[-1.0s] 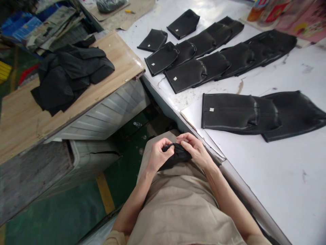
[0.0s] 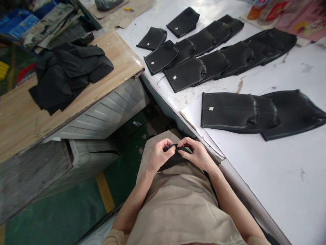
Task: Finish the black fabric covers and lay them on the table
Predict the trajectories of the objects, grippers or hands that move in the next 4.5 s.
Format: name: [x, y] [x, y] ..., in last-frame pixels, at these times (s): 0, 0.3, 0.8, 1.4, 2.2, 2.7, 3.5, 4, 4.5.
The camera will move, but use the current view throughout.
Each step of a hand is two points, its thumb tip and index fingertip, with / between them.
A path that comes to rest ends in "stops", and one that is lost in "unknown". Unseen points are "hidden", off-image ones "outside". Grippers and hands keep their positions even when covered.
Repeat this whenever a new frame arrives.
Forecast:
black fabric cover: [174, 158] [174, 158] [173, 157] [167, 155] [164, 153] [166, 150] [163, 153] stops
left hand: [174, 146]/[174, 150] [175, 148]/[172, 149] [176, 148]/[173, 149] [168, 142]/[164, 147] [154, 139]/[153, 145] [148, 136]/[148, 144] [150, 139]/[151, 147] stops
right hand: [179, 151]/[178, 148] [178, 146]/[179, 147] [178, 146]/[181, 148] [175, 148]/[180, 149] [181, 146]/[187, 143] [189, 140]/[189, 134] [174, 143]/[177, 140] [174, 144]/[177, 143] [173, 145]/[177, 146]

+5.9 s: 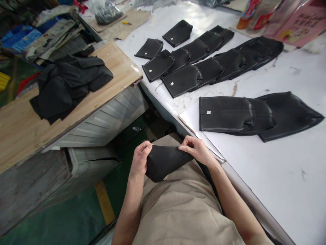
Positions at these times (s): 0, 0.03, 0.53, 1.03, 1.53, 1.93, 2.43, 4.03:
black fabric cover: [165, 161] [165, 161] [166, 159] [167, 160] [171, 151] [173, 152] [162, 163] [43, 56]
left hand: [152, 144]/[147, 154] [151, 144]/[147, 153] [148, 142]/[146, 150] [149, 140]/[150, 147] [164, 145]/[160, 147] [164, 142]/[152, 150] [162, 146]/[152, 156] [141, 117]/[137, 118]
right hand: [179, 146]/[187, 150] [179, 145]/[187, 149] [190, 138]/[187, 147] [189, 134]/[188, 145] [184, 131]/[188, 143] [190, 130]/[193, 141] [166, 143]/[175, 150] [207, 133]/[209, 126]

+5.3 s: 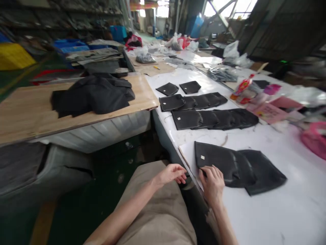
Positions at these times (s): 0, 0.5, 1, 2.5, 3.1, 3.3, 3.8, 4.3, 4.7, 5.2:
black fabric cover: [216, 162] [202, 176] [169, 171] [160, 178] [158, 183] [158, 183] [159, 187] stops
left hand: [187, 171]/[187, 173] [191, 174]/[193, 170] [152, 168]/[156, 163] unknown
right hand: [200, 171]/[200, 170] [225, 175]/[220, 172] [216, 174]/[213, 171] [177, 174]/[178, 168] [178, 177]/[180, 162] [176, 172]/[179, 166] [178, 172]/[179, 173] [180, 168]/[183, 175] stops

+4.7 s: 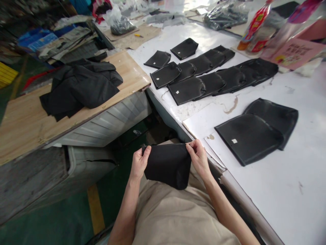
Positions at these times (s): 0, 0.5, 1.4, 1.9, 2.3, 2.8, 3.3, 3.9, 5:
black fabric cover: [168, 164] [168, 165] [169, 163] [169, 161] [170, 161] [170, 162] [176, 164] stops
left hand: [150, 147]/[151, 154] [149, 147]/[151, 151] [143, 146]/[148, 147] [141, 147]/[146, 149] [142, 147]/[147, 148] [144, 147]/[149, 148] [165, 150]/[162, 145] [164, 152]/[158, 160] [173, 148]/[171, 158]
right hand: [188, 144]/[191, 150] [187, 144]/[191, 151] [188, 145]/[194, 151] [188, 147]/[194, 151] [190, 145]/[195, 151] [190, 145]/[194, 151] [181, 150]/[187, 154] [181, 153]/[187, 157] [180, 159]/[182, 158]

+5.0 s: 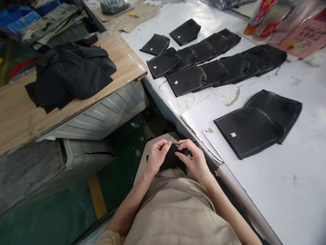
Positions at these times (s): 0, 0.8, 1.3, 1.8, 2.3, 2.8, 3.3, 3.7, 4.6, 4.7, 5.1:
black fabric cover: [171, 157] [172, 158] [175, 159] [177, 161] [178, 162] [176, 161] [178, 161] [178, 161] [168, 154] stops
left hand: [170, 142]/[168, 151] [173, 146]/[172, 149] [174, 148]/[174, 151] [177, 150]/[176, 153] [176, 150]/[175, 153] [176, 149]/[175, 153] [177, 152]/[177, 154] [178, 152]/[177, 154] [164, 144]/[162, 147] [164, 144]/[162, 147] [161, 144]/[158, 149]
right hand: [177, 152]/[178, 152] [179, 153]/[177, 154] [180, 152]/[181, 149] [180, 150]/[180, 146] [181, 150]/[181, 147] [181, 155]/[181, 154] [182, 151]/[185, 155] [183, 150]/[185, 155] [176, 156]/[182, 148] [177, 153]/[181, 151] [181, 149]/[185, 154]

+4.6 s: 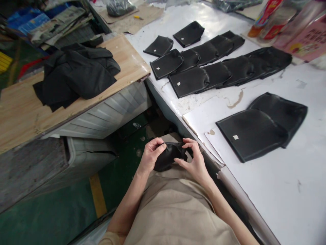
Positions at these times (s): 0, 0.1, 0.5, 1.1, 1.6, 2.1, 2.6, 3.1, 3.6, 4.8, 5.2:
left hand: [165, 145]/[163, 148] [165, 145]/[163, 148] [163, 144]/[160, 149] [163, 144]/[163, 150] [158, 146]/[157, 152] [152, 144]/[151, 150] [150, 143]/[150, 148] [153, 143]/[149, 151] [157, 143]/[155, 150] [163, 146]/[164, 151] [160, 145]/[158, 153]
right hand: [176, 157]/[183, 150] [178, 154]/[182, 152] [182, 150]/[186, 155] [182, 148]/[185, 153] [181, 148]/[183, 151] [182, 149]/[183, 146] [183, 148]/[184, 151] [187, 145]/[188, 149] [180, 149]/[182, 150] [181, 146]/[184, 149] [182, 145]/[187, 147]

